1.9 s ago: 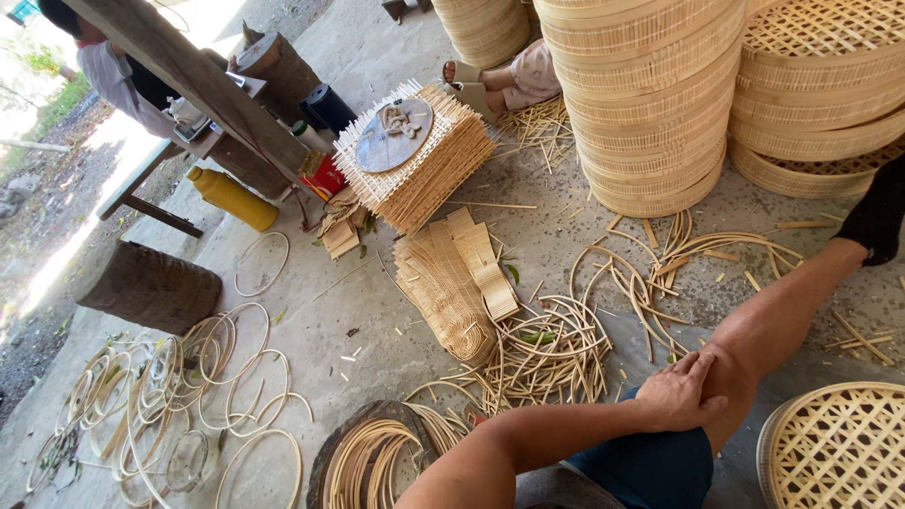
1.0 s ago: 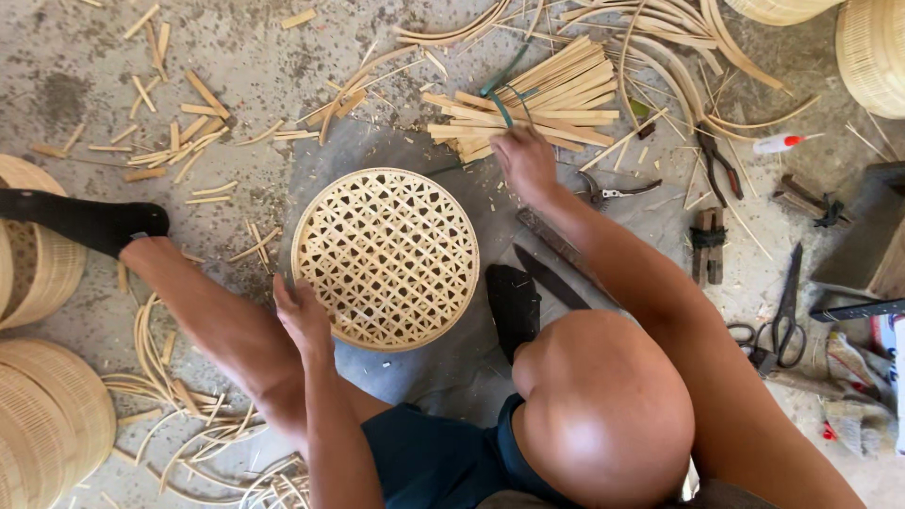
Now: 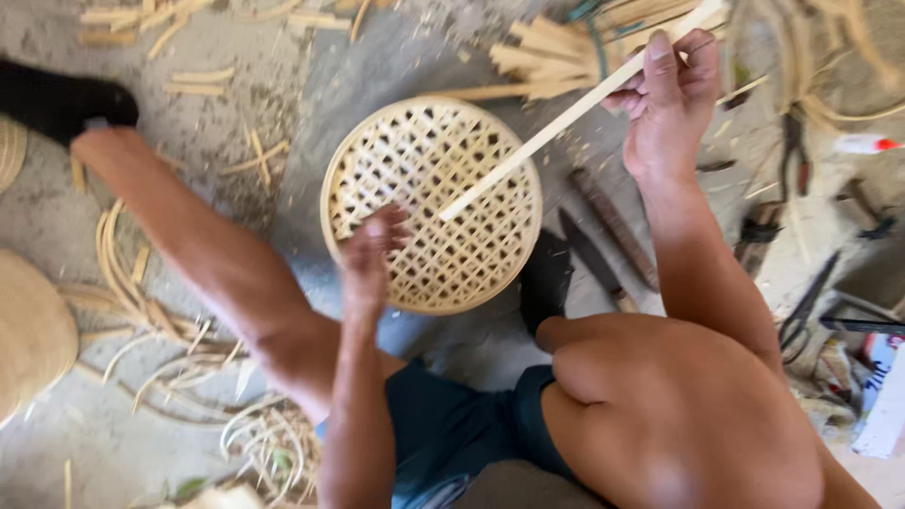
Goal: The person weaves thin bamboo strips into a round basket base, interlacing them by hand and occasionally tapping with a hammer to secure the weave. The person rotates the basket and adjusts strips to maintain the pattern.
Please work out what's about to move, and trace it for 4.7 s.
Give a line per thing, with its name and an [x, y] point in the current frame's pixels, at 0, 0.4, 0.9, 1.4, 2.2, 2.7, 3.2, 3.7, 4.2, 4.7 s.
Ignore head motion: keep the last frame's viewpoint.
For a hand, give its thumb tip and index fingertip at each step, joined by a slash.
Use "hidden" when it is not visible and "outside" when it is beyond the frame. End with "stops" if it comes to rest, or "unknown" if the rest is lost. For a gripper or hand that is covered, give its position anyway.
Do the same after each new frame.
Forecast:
round woven bamboo basket: [431, 205] [431, 205] [430, 184] [428, 184] [466, 185] [475, 185] [468, 168] [462, 161] [451, 164] [469, 151]
flat pale bamboo strip: [580, 109] [620, 114] [476, 200] [443, 189] [477, 198] [476, 206] [468, 197] [469, 198] [470, 199] [490, 161]
pruning shears: [707, 167] [707, 167] [707, 167] [707, 167] [701, 153] [607, 188] [618, 152] [690, 125] stops
left hand: [383, 228]/[391, 209] [325, 222]/[314, 207] [305, 186]/[307, 163] [288, 187]/[302, 169] [560, 150]/[543, 139] [555, 152]/[542, 151] [526, 117]/[533, 95] [350, 168]/[337, 145] [344, 242]/[342, 219] [328, 120]/[350, 116]
right hand: [663, 42]/[663, 48] [657, 44]/[649, 30] [397, 237]/[354, 245] [361, 241]/[333, 247] [688, 195]/[717, 143] [605, 213]/[609, 185] [610, 166]/[626, 170] [561, 149]/[568, 125] [382, 232]/[340, 239] [397, 181]/[367, 173]

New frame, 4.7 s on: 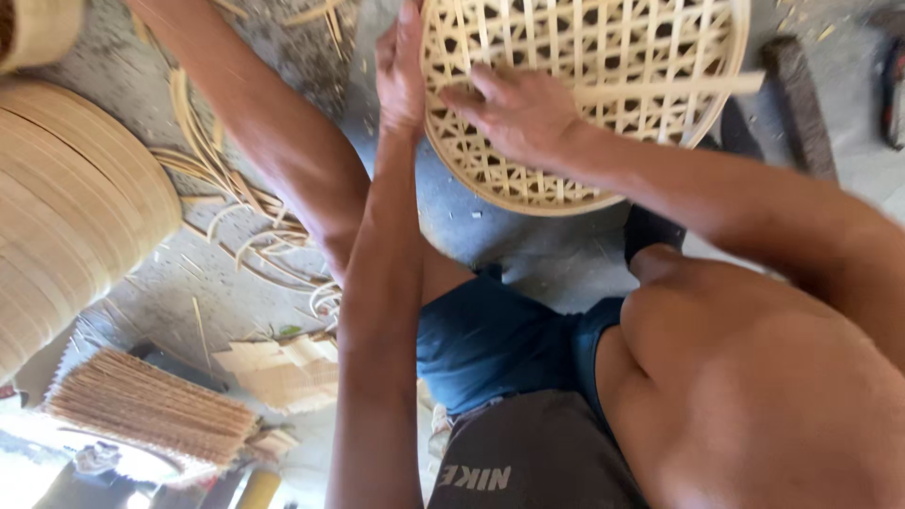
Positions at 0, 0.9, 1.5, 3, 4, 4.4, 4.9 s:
round woven bamboo basket: [583, 73] [600, 92] [607, 79] [683, 84] [603, 73] [589, 88] [603, 88]
flat pale bamboo strip: [608, 92] [587, 133] [610, 118] [663, 107] [620, 98] [591, 120] [638, 118]
left hand: [406, 13]/[434, 6] [469, 34]/[485, 9] [485, 35]/[500, 10] [618, 18]/outside [504, 25]/outside [473, 84]/[470, 48] [517, 100]/[516, 65]
right hand: [482, 107]/[447, 91] [591, 142]/[596, 110] [608, 135]/[621, 113] [801, 102]/[816, 102] [744, 106]/[759, 54] [587, 139]/[586, 121] [719, 114]/[751, 99]

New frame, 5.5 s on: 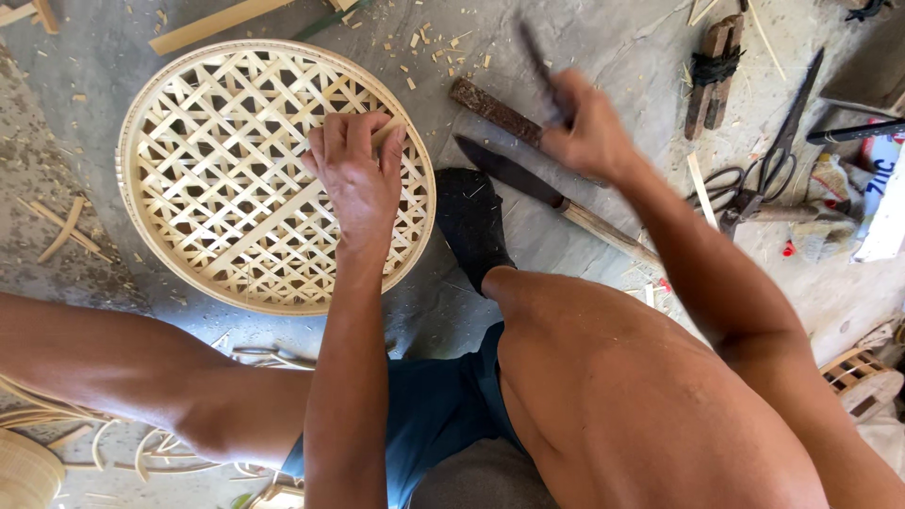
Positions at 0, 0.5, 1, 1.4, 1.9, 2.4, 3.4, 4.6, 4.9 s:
round woven bamboo basket: [277, 177] [283, 177] [279, 175] [275, 183] [278, 191] [295, 181] [255, 202] [271, 166] [295, 161]
flat pale bamboo strip: [304, 195] [307, 202] [301, 200] [292, 212] [287, 217] [240, 180] stops
pruning shears: [552, 85] [453, 172] [587, 10] stops
rusty flat metal bar: [509, 119] [509, 119] [509, 119] [509, 119] [509, 119] [509, 119] [453, 93] [502, 68] [502, 68]
left hand: [403, 128]/[383, 124] [397, 128]/[384, 128] [158, 254]/[120, 247] [180, 271]/[171, 253] [178, 270]/[175, 253] [190, 267]/[202, 254] [242, 319]/[233, 304] [76, 223]/[99, 190] [107, 206]/[143, 214]
right hand: [558, 129]/[552, 101] [452, 200]/[460, 173] [422, 143]/[425, 118] [313, 212]/[311, 195] [310, 212]/[307, 195] [474, 118]/[475, 91] [461, 122]/[453, 87] [229, 238]/[188, 265] [206, 249]/[174, 260]

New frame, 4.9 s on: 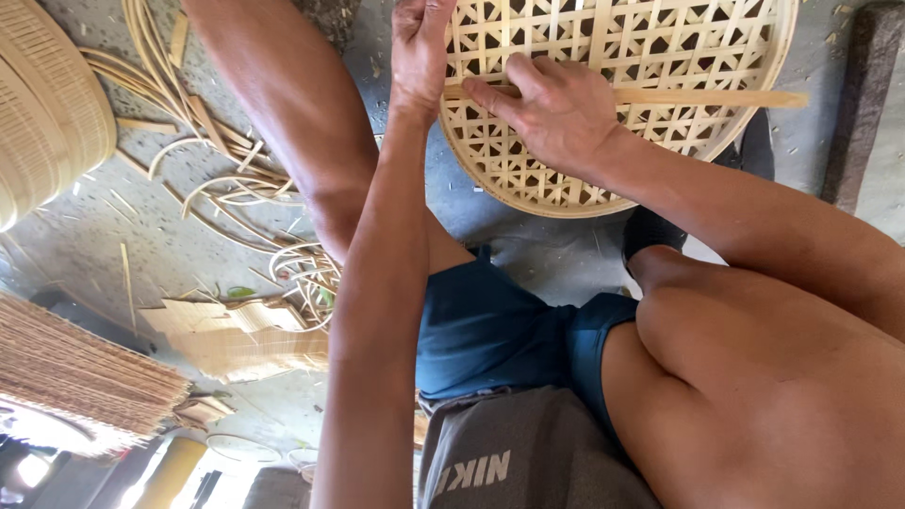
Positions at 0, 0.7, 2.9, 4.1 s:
round woven bamboo basket: [611, 71] [580, 83] [633, 95] [615, 104]
flat tan bamboo strip: [629, 96] [703, 106] [613, 130] [562, 139]
left hand: outside/[453, 15] [453, 7]/outside [767, 133]/[757, 124] [776, 43]/[806, 33]
right hand: [499, 95]/[466, 84] [723, 4]/[704, 9] outside [870, 153]/[884, 157]

